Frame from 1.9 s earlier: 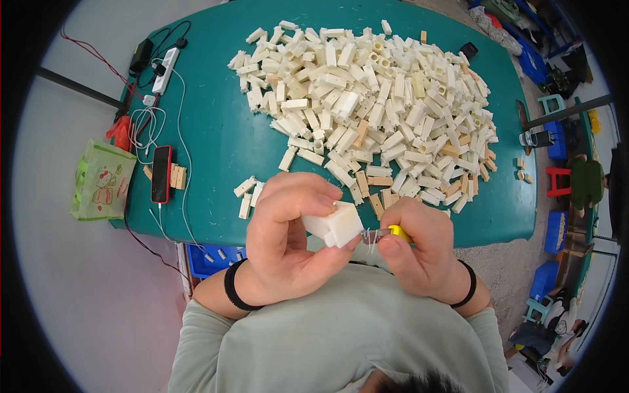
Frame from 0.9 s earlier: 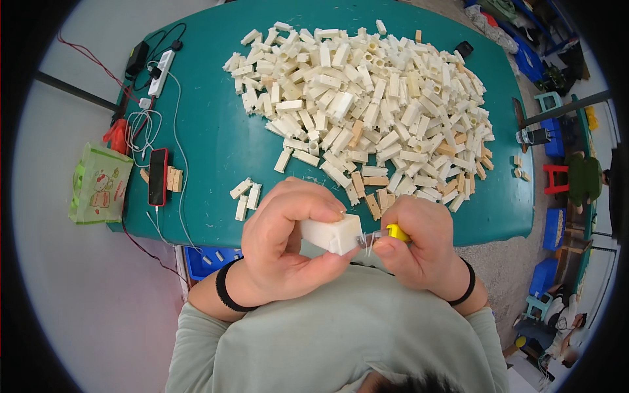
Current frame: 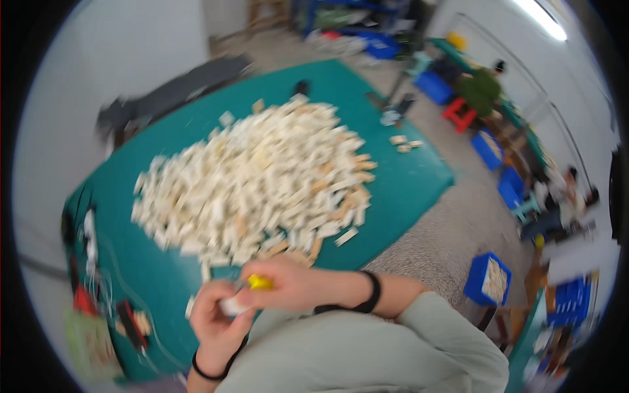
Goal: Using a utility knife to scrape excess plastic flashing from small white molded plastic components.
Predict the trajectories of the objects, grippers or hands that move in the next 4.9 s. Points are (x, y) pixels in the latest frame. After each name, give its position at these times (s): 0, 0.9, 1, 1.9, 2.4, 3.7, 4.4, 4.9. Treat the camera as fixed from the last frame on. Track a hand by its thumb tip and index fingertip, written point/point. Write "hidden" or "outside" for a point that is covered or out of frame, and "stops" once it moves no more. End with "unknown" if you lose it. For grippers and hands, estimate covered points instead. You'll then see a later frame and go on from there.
yellow utility knife: (258, 282) (281, 239) (283, 237) (349, 210) (358, 182) (343, 258) (339, 259) (317, 224)
white molded plastic component: (234, 306) hidden hidden hidden (333, 224) (297, 289) (298, 290) (319, 289)
left hand: (252, 310)/(232, 295) (278, 268)/(258, 250) (281, 267)/(261, 249) (347, 223)/(340, 205) (348, 241)/(332, 209) (315, 288)/(284, 280) (316, 290)/(287, 280) (325, 291)/(306, 272)
right hand: (244, 301)/(248, 289) (269, 256)/(268, 251) (272, 252)/(271, 248) (339, 214)/(339, 215) (344, 205)/(345, 201) (332, 285)/(338, 262) (328, 286)/(336, 258) (306, 252)/(320, 229)

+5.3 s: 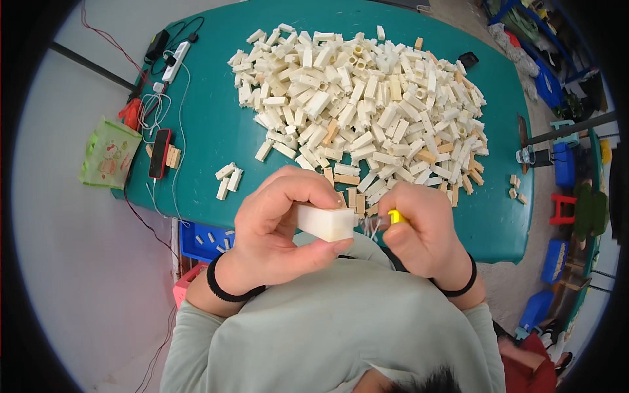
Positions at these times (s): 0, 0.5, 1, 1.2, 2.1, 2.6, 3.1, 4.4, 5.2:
yellow utility knife: (394, 217) (375, 221) (354, 227) (350, 208) (342, 192) (322, 207) (331, 199) (322, 195) (313, 183)
white molded plastic component: (326, 222) (286, 230) (239, 227) (236, 239) (231, 218) (212, 210) (230, 201) (234, 183) (234, 187)
left hand: (342, 246)/(333, 206) (322, 250)/(314, 215) (295, 248)/(281, 211) (288, 256)/(276, 221) (287, 220)/(279, 183) (273, 230)/(251, 194) (282, 231)/(267, 195) (252, 179)/(242, 164) (257, 208)/(264, 183)
right hand: (378, 233)/(389, 220) (341, 236)/(377, 219) (316, 241)/(360, 231) (311, 224)/(354, 217) (310, 202)/(322, 199) (298, 221)/(319, 209) (303, 218)/(334, 202) (289, 221)/(303, 197) (283, 200)/(295, 191)

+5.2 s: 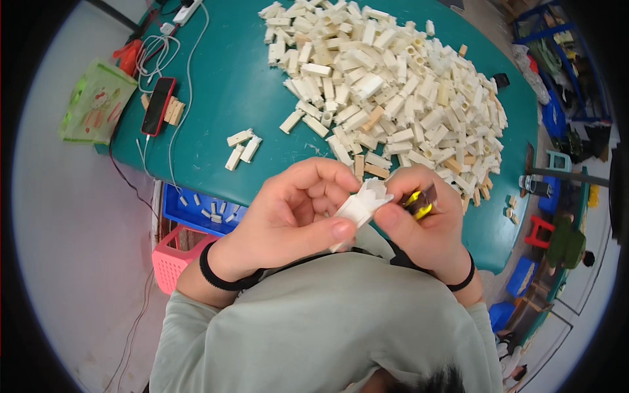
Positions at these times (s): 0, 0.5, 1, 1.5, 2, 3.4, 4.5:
yellow utility knife: (418, 203) (424, 186) (441, 177) (458, 205) (466, 241) (446, 243) (440, 240)
white molded plastic component: (360, 208) (255, 155) stops
white molded plastic component: (291, 121) (291, 121) (316, 117) (421, 202) (427, 242) (409, 293) (399, 286)
left hand: (351, 222)/(356, 188) (261, 163)/(253, 152) (316, 132)/(309, 110) (403, 226)/(419, 161) (411, 262)/(431, 189) (386, 300)/(416, 227) (379, 291)/(404, 223)
right hand: (378, 213)/(392, 205) (398, 188)/(405, 191) (416, 176)/(422, 179) (420, 210)/(431, 195) (427, 243)/(439, 231) (415, 253)/(439, 238) (408, 248)/(435, 239)

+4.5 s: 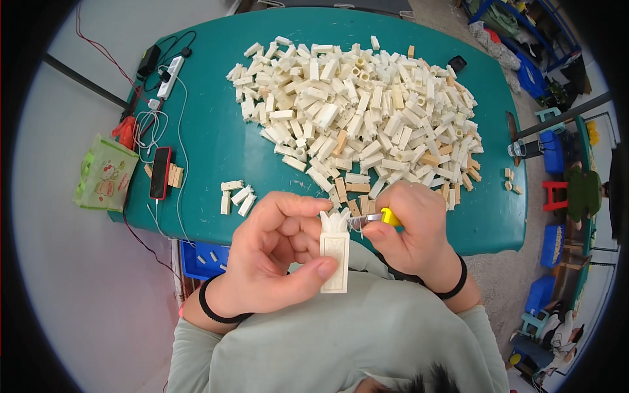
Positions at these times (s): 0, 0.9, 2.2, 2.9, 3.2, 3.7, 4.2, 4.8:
yellow utility knife: (387, 216) (401, 208) (381, 235) (377, 231) (392, 220) (398, 218) (403, 216) (407, 223)
white molded plastic component: (334, 254) (338, 227) (317, 215) (316, 218) (321, 219) (327, 221) (327, 208) (345, 220)
left hand: (329, 267)/(327, 204) (339, 245)/(331, 193) (326, 232)/(312, 202) (319, 229)/(312, 219) (311, 226)/(312, 216) (315, 227)/(316, 214) (335, 238)/(310, 205) (345, 243)/(356, 198)
right hand: (355, 230)/(386, 218) (358, 219)/(362, 199) (352, 258)/(369, 233) (347, 253)/(372, 231) (349, 236)/(380, 215) (357, 231)/(362, 211) (362, 228)/(364, 192) (356, 236)/(364, 200)

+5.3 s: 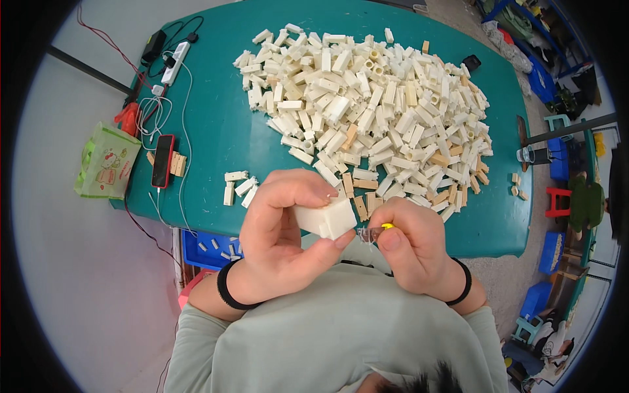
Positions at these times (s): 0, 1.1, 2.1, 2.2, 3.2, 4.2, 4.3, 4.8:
yellow utility knife: (386, 229) (390, 234) (378, 198) (381, 199) (422, 211) (360, 187) (361, 185) (352, 189)
white molded plastic component: (325, 218) (330, 238) (341, 215) (338, 214) (385, 232) hidden hidden hidden
left hand: (348, 239)/(317, 198) (352, 255)/(331, 219) (350, 227)/(343, 197) (349, 226)/(343, 197) (388, 242)/(396, 217) (319, 192)/(328, 175) (325, 193)/(333, 170) (317, 194)/(319, 168)
right hand: (374, 238)/(377, 231) (364, 246)/(386, 237) (357, 213)/(362, 206) (361, 214)/(366, 207) (406, 224)/(401, 214) (333, 188)/(351, 194) (335, 185)/(353, 193) (329, 192)/(343, 194)

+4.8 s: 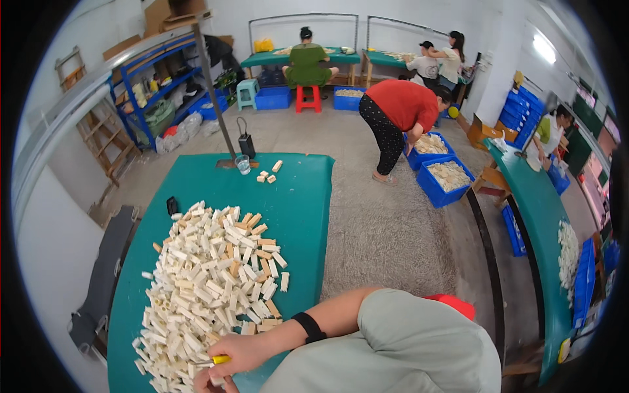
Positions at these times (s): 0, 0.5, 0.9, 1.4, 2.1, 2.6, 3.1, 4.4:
yellow utility knife: (219, 360) (212, 362) (219, 379) (222, 380) (227, 375) (232, 376) (231, 377) (238, 367)
left hand: (227, 377)/(207, 373) outside/(196, 392) outside outside outside outside outside (237, 392)/(223, 390)
right hand: (215, 374)/(226, 364) (214, 382)/(217, 370) outside/(224, 379) outside/(226, 379) outside/(228, 372) outside/(236, 373) outside/(233, 371) (240, 381)/(246, 371)

